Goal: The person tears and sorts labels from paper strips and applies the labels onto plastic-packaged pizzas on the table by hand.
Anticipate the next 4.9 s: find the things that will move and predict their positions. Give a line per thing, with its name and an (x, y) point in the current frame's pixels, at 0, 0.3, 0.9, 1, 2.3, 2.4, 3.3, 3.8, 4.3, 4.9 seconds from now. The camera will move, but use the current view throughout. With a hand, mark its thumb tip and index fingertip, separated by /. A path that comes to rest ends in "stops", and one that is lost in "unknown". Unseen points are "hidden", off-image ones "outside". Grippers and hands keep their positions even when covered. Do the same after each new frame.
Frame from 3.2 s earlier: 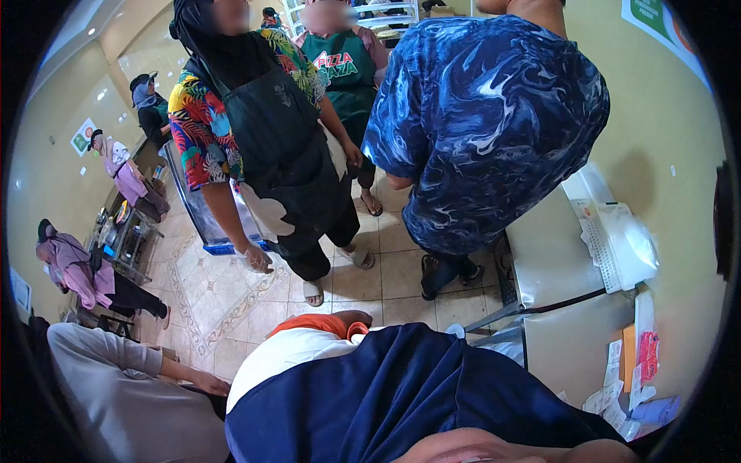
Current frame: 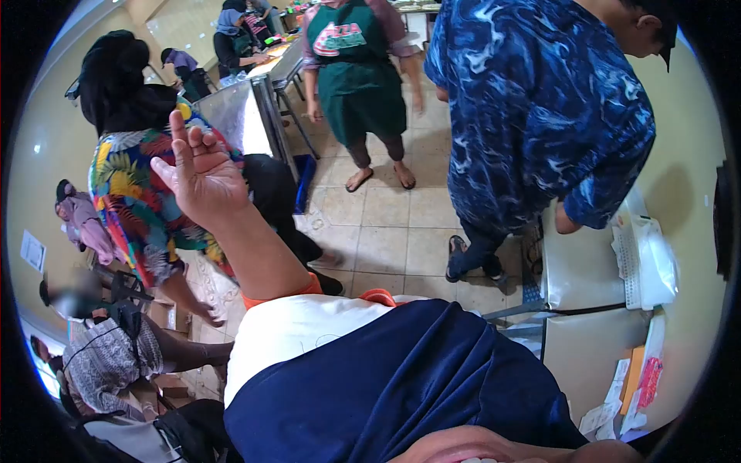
pizza in clear plastic bag: hidden hidden (608, 276) (608, 276) (608, 276) (608, 276) (583, 308) (572, 334) outside outside
printed pizza label: hidden (552, 414) (549, 421) (549, 421) (571, 342) (581, 334) (580, 304) (576, 326) hidden hidden
left hand: (173, 147)/(168, 138) (336, 120)/(314, 81) (540, 344)/(540, 332) (548, 345)/(547, 331) (538, 350)/(541, 343) (527, 345)/(530, 338) (548, 338)/(540, 346) (515, 245)/(512, 243) (629, 331)/(628, 327) outside

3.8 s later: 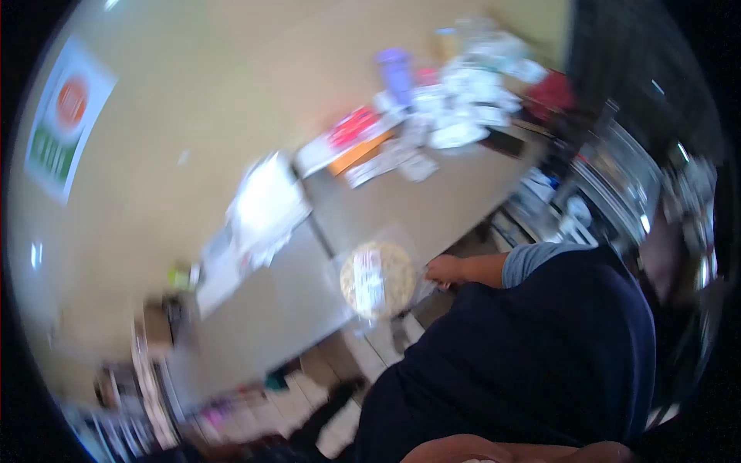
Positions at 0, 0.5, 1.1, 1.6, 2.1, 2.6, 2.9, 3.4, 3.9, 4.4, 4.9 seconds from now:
pizza in clear plastic bag: (377, 279) (584, 273) (666, 250) (666, 250) (666, 250) hidden hidden hidden hidden hidden hidden
stack of pizza labels: (368, 171) (368, 171) (368, 171) (368, 171) (368, 171) (368, 171) (368, 171) (368, 171) (368, 171) (362, 172) (392, 162)
banded stack of Beef labels: (415, 163) (415, 163) (415, 163) (415, 163) (415, 163) (415, 163) (415, 163) (415, 163) (408, 161) (424, 162) (440, 163)
left hand: (335, 371)/(334, 373) (345, 230)/(340, 229) (520, 219)/(513, 221) (483, 259)/(481, 264) (437, 200)/(431, 198) (419, 198)/(413, 195) stops
right hand: (425, 280)/(434, 283) (601, 261)/(594, 272) (604, 283)/(601, 287) (540, 211)/(543, 204) (508, 223)/(506, 220) (474, 128)/(474, 130) (427, 142)/(425, 142) (426, 140)/(424, 129) (421, 164)/(413, 144) (370, 168)/(362, 158) (398, 159)/(391, 153)

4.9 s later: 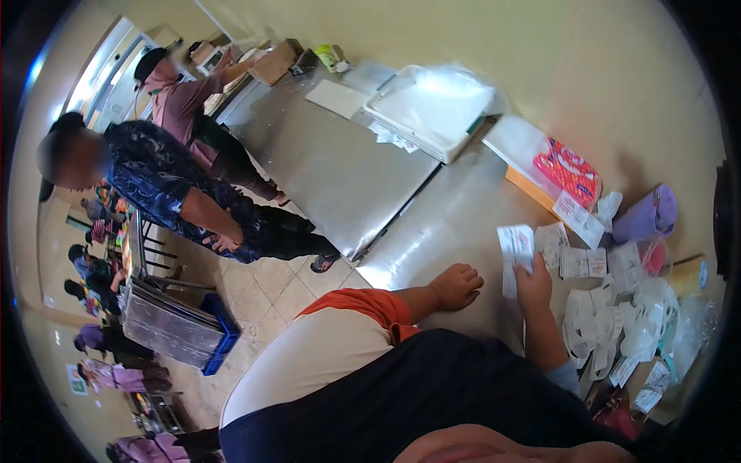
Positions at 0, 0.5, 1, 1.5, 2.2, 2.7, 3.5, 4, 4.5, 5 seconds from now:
stack of pizza labels: (516, 257) (441, 321) (348, 310) (323, 313) (339, 307) (327, 303) (290, 300) (267, 330) (256, 353) (292, 337)
banded stack of Beef labels: (530, 323) (525, 352) stops
left hand: (475, 294)/(478, 286) (418, 321)/(419, 308) (346, 326)/(343, 317) (295, 308)/(289, 303) (205, 283)/(200, 279) (139, 320)/(131, 307) (131, 381)/(118, 350) (219, 349)/(221, 335) (249, 359)/(252, 353) (275, 341)/(281, 336)
right hand: (519, 265)/(529, 252) (448, 319)/(457, 315) (354, 318)/(358, 308) (336, 318)/(334, 301) (347, 318)/(347, 302) (334, 313)/(332, 298) (296, 304)/(291, 294) (267, 330)/(263, 324) (254, 354)/(250, 348) (293, 342)/(293, 329)

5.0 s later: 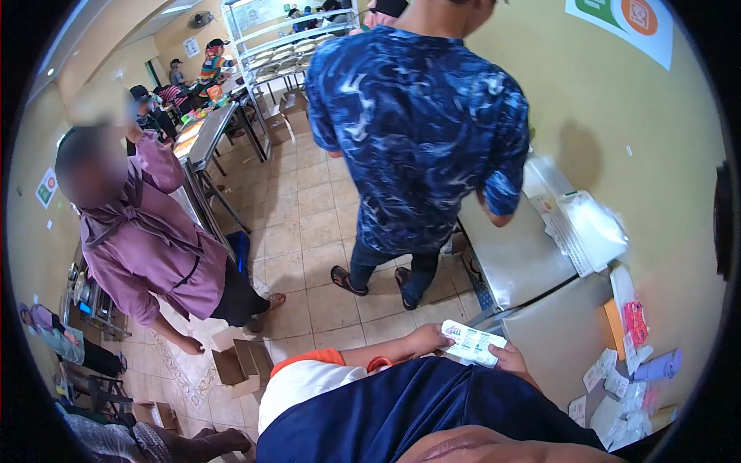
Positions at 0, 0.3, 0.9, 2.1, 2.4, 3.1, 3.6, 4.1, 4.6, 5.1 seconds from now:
stack of pizza labels: (472, 344) (528, 358) (554, 377) (559, 370) (553, 373) (551, 360) stops
red rubber band: hidden hidden (538, 349) (587, 322) stops
long white sticker strip: (612, 414) (612, 414) (612, 414) (612, 414) (612, 414) (596, 429) (647, 422) hidden (616, 391) (593, 384)
left hand: (453, 342)/(454, 340) (514, 356)/(514, 350) (549, 366)/(553, 363) (582, 351)/(594, 338) (556, 382)/(575, 365) (555, 371)/(573, 353) (556, 370)/(575, 352) (556, 369)/(574, 352) (555, 368)/(574, 351) (553, 359)/(557, 356)
right hand: (487, 348)/(482, 337) (546, 366)/(545, 359) (564, 390)/(576, 381) (577, 382)/(581, 373) (571, 382)/(575, 373) (611, 432)/(608, 438) unknown

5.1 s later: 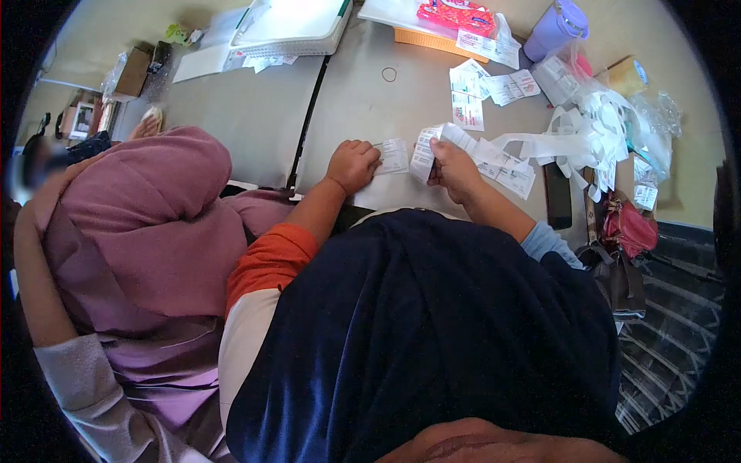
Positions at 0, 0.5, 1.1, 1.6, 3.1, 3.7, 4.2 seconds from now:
long white sticker strip: (461, 139) (455, 134) (448, 135) (445, 152) (446, 144) (476, 133) (476, 130)
printed pizza label: hidden hidden hidden (380, 156) (367, 126) (427, 109) (439, 114)
left hand: (377, 164)/(378, 156) (412, 172)/(413, 157) (407, 165)/(403, 155) (369, 166)/(363, 164) (347, 127)/(346, 126) (407, 103)/(405, 99) (421, 109)/(421, 102)
right hand: (433, 139)/(423, 154) (433, 135)/(423, 148) (435, 136)/(427, 146) (400, 162)/(406, 165) (406, 163)/(413, 163) (480, 142)/(471, 145) (482, 131)/(470, 139)

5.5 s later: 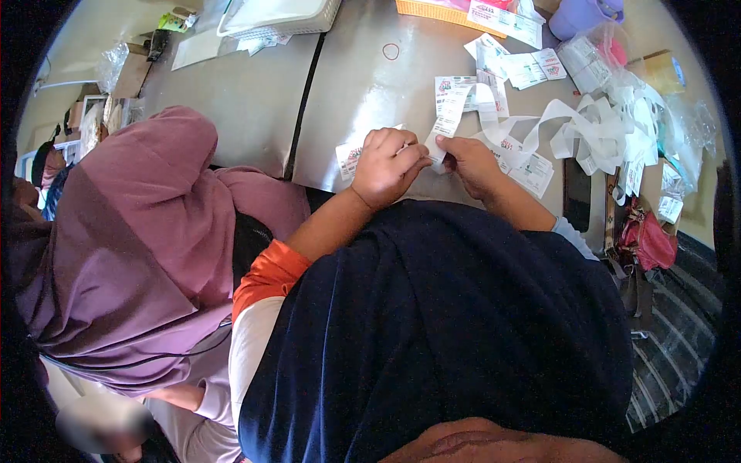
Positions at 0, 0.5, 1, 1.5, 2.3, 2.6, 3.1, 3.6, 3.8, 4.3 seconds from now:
long white sticker strip: (449, 116) (440, 121) (440, 126) (448, 133) (504, 142) (540, 133) (520, 138) (521, 149) (508, 144) (499, 141)
printed pizza label: hidden (386, 145) (388, 142) (380, 147) (436, 96) (492, 127) (496, 112) (498, 120) (491, 113) (359, 90)
left hand: (424, 161)/(424, 151) (376, 158)/(371, 159) (383, 162)/(364, 154) (366, 168)/(349, 146) (412, 106)/(411, 109) (473, 123)/(462, 115) (468, 131)/(461, 121) (468, 132)/(465, 129) (465, 127)/(462, 123) (359, 114)/(348, 116)
right hand: (440, 135)/(438, 156) (408, 160)/(418, 161) (408, 152)/(424, 159) (410, 154)/(424, 158) (413, 167)/(422, 166) (416, 165)/(416, 156) (415, 159)/(416, 138) (415, 166)/(415, 154) (416, 169)/(417, 160) (411, 162)/(413, 156)

